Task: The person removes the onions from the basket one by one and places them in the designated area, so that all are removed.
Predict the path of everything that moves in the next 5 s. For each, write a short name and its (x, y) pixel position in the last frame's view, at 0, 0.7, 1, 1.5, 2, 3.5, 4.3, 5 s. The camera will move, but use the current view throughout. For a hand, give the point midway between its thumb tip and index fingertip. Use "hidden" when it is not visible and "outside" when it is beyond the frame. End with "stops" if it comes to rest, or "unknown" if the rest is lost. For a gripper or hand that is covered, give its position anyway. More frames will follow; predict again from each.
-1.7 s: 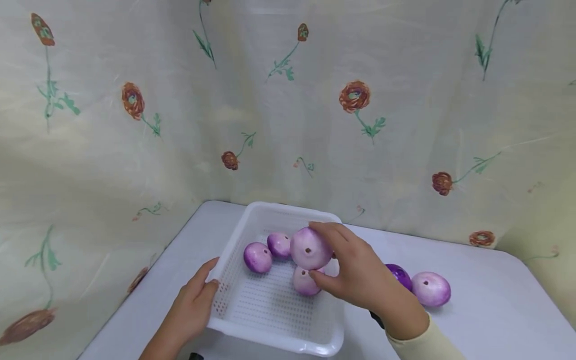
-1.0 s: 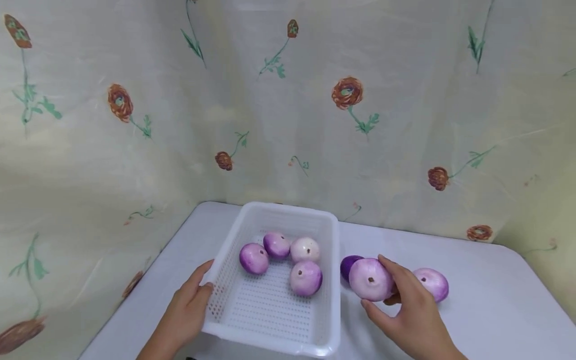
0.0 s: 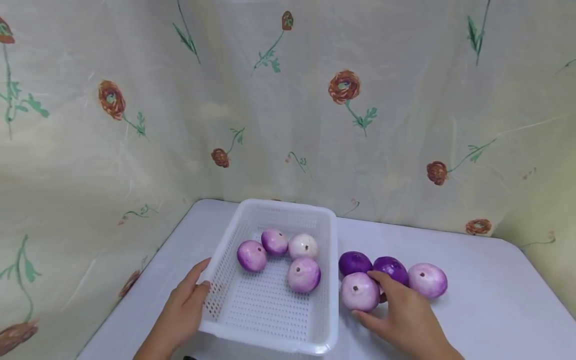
right hand: (362, 285) (361, 292) (361, 289) (361, 290) (360, 289) (389, 269) (312, 264) (311, 275)

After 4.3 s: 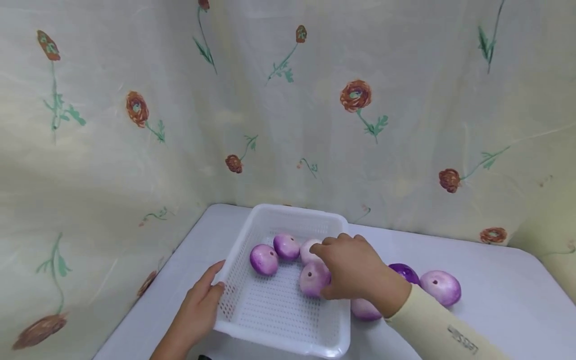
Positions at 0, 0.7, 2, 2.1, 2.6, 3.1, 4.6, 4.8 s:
pink and purple onion: (314, 280) (312, 285) (305, 279) (308, 279) (343, 277) (409, 298) (414, 313) (413, 313)
right hand: (324, 268) (323, 279) (311, 275) (313, 274) (346, 273) (403, 291) (413, 308) (414, 308)

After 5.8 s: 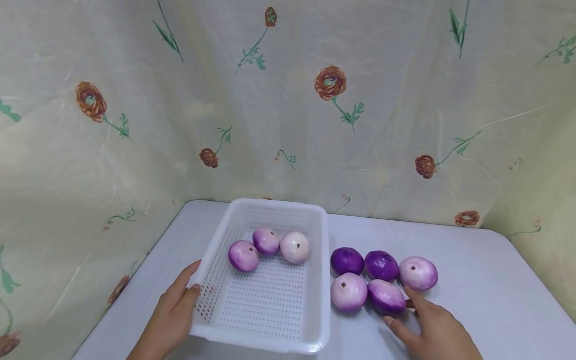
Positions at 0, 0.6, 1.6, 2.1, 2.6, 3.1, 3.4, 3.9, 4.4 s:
right hand: (391, 294) (393, 296) (338, 252) (305, 239) (297, 241) (299, 246) (300, 248) (295, 244) (302, 236)

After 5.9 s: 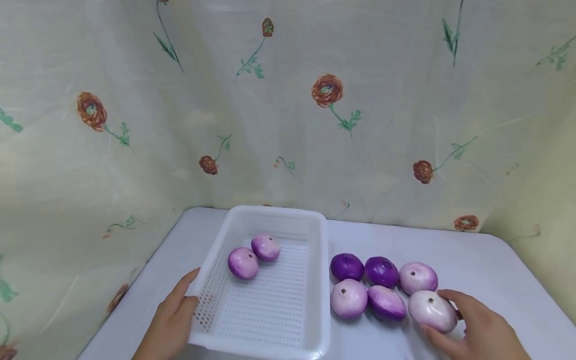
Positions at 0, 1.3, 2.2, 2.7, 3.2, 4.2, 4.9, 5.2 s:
right hand: (425, 304) (423, 306) (428, 303) (433, 295) (345, 255) (271, 239) (277, 248) (277, 251)

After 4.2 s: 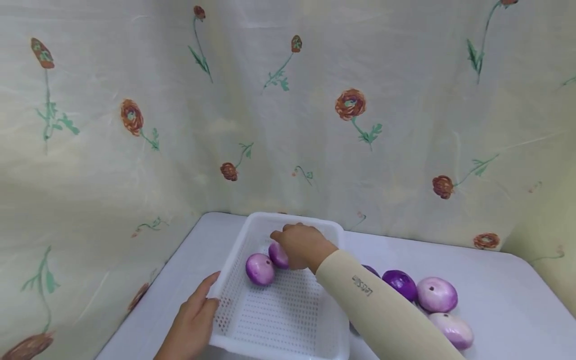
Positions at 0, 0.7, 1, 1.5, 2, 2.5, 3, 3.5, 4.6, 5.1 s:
purple onion with pale top: (279, 255) (283, 259) (284, 261) (291, 251) (333, 259) (390, 312) (396, 342) (394, 349) (391, 346) (379, 348)
right hand: (288, 245) (293, 255) (293, 257) (299, 250) (334, 255) (385, 306) (390, 332) (385, 342) stops

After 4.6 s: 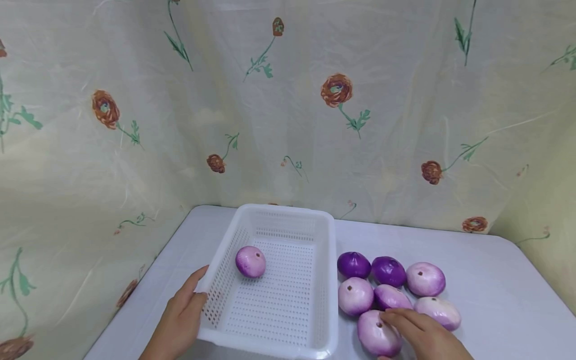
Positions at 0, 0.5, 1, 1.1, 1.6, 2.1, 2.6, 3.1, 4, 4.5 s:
purple onion with pale top: (379, 334) (367, 336) stops
purple onion with pink top: (250, 262) (250, 262) (250, 262) (250, 262) (250, 262) (250, 262) (250, 262) (248, 265) (343, 279) (417, 328)
right hand: (378, 327) (378, 329) (380, 331) (380, 330) (356, 299) (285, 257) (256, 253) (259, 260) (337, 272) (403, 321)

